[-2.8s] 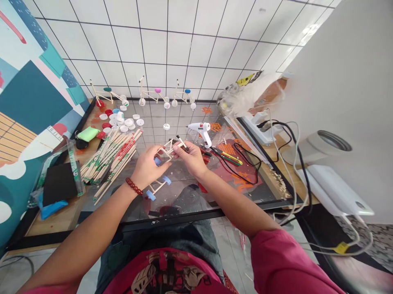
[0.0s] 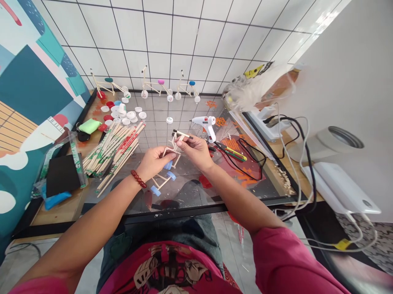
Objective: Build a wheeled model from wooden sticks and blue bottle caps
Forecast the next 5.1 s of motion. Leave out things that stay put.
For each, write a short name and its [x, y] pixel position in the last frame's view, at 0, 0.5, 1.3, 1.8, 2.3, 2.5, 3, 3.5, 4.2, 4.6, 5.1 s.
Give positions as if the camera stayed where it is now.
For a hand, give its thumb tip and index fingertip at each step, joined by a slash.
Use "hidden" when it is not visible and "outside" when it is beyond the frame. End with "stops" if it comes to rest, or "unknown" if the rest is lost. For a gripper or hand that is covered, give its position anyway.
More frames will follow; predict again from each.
wooden stick bike frame with blue cap seat: [174, 147] [171, 147] [171, 147] [171, 147] [171, 148] [170, 145] [167, 144] [167, 147] [158, 138] stops
left hand: [178, 154]/[176, 157] [181, 155]/[175, 158] [182, 156]/[175, 159] [182, 156]/[174, 159] [176, 152]/[171, 160] [174, 153]/[171, 157] [163, 151]/[163, 152] [160, 157]/[161, 148] [148, 127]/[147, 126] [137, 124]/[140, 124] [136, 126]/[141, 125]
right hand: [176, 142]/[178, 146] [175, 141]/[180, 149] [173, 144]/[178, 150] [173, 143]/[177, 149] [174, 143]/[174, 139] [176, 143]/[176, 139] [174, 152]/[173, 151] [173, 158]/[171, 151] [193, 133]/[196, 126] [197, 133]/[200, 126] [186, 144]/[188, 138]

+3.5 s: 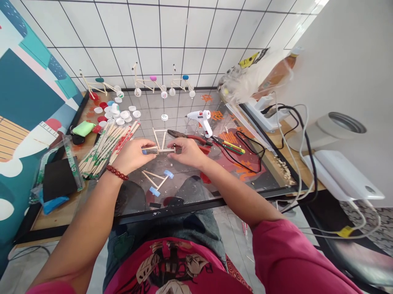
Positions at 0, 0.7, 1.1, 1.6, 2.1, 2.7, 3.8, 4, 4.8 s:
wooden stick bike frame with blue cap seat: [161, 145] [153, 138] stops
left hand: [156, 155]/[156, 147] [139, 126]/[139, 125] [127, 123]/[131, 123] [127, 125]/[132, 124] [157, 147]/[159, 140] [157, 148]/[163, 155] [124, 130]/[130, 124] [124, 129]/[129, 124] [119, 126]/[124, 122]
right hand: [169, 155]/[166, 149] [186, 129]/[189, 122] [191, 129]/[193, 121] [178, 141]/[180, 135] [171, 150]/[169, 140] [177, 147]/[166, 136] [182, 145]/[169, 144] [179, 145]/[172, 146] [183, 134]/[181, 136]

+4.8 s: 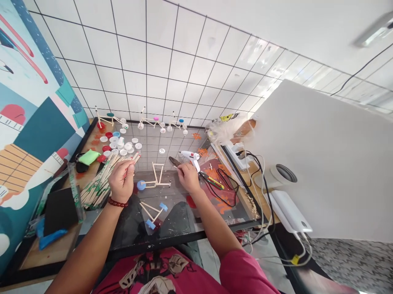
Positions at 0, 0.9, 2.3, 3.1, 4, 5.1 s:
short thin wooden stick: hidden [171, 173] [172, 173] hidden [164, 181] [160, 184]
left hand: [132, 167]/[136, 163] [140, 168]/[143, 165] [139, 166]/[142, 165] [156, 181]/[154, 178] [157, 178]/[157, 180] [157, 185]/[155, 184]
right hand: [178, 169]/[176, 169] [174, 174]/[173, 173] [180, 175]/[172, 173] [166, 189]/[165, 175] [167, 181]/[169, 185] [163, 184]/[164, 186]

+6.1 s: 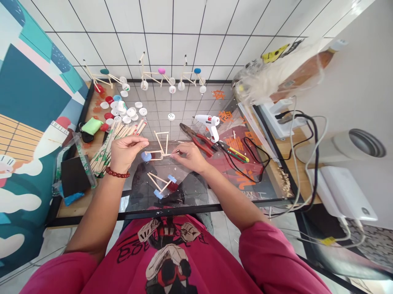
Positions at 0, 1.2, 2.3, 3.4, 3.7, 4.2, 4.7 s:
left hand: [149, 142]/[146, 140] [140, 133]/[139, 131] [160, 158]/[160, 157] [158, 161]/[158, 149] [157, 159]/[160, 150] [158, 159]/[153, 161] [158, 160]/[154, 161]

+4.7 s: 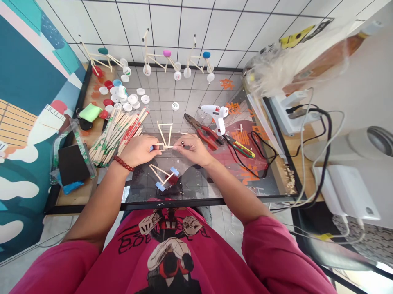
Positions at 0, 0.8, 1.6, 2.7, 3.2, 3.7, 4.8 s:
left hand: [160, 151]/[156, 152] [160, 152]/[156, 151] [161, 147]/[158, 149] [161, 146]/[159, 149] [161, 146]/[160, 147] [153, 147]/[157, 136] [129, 121]/[135, 121]
right hand: [172, 147]/[174, 152] [171, 146]/[173, 147] [171, 148]/[173, 149] [170, 148]/[172, 150] [170, 149]/[171, 149] [173, 152]/[173, 141] [196, 131]/[189, 127]

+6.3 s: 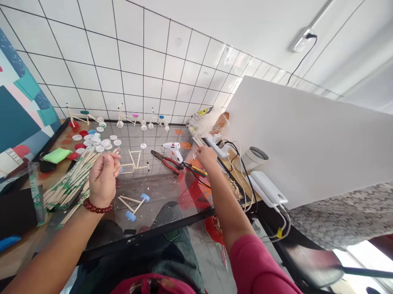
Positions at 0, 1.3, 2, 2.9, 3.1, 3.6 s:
red-handled pliers: [166, 161] [164, 161] [155, 156] stops
short thin wooden stick: hidden hidden [137, 167] [142, 169] [143, 169] [146, 172]
left hand: [112, 155]/[119, 160] [131, 169]/[136, 165] [137, 165]/[140, 165] [142, 168]/[142, 165] [143, 170]/[143, 168] [143, 173]/[146, 173]
right hand: [199, 152]/[197, 154] [174, 175]/[172, 173] [139, 166]/[139, 170] [145, 171]/[141, 171] [146, 171]/[143, 170] [150, 171]/[148, 174]

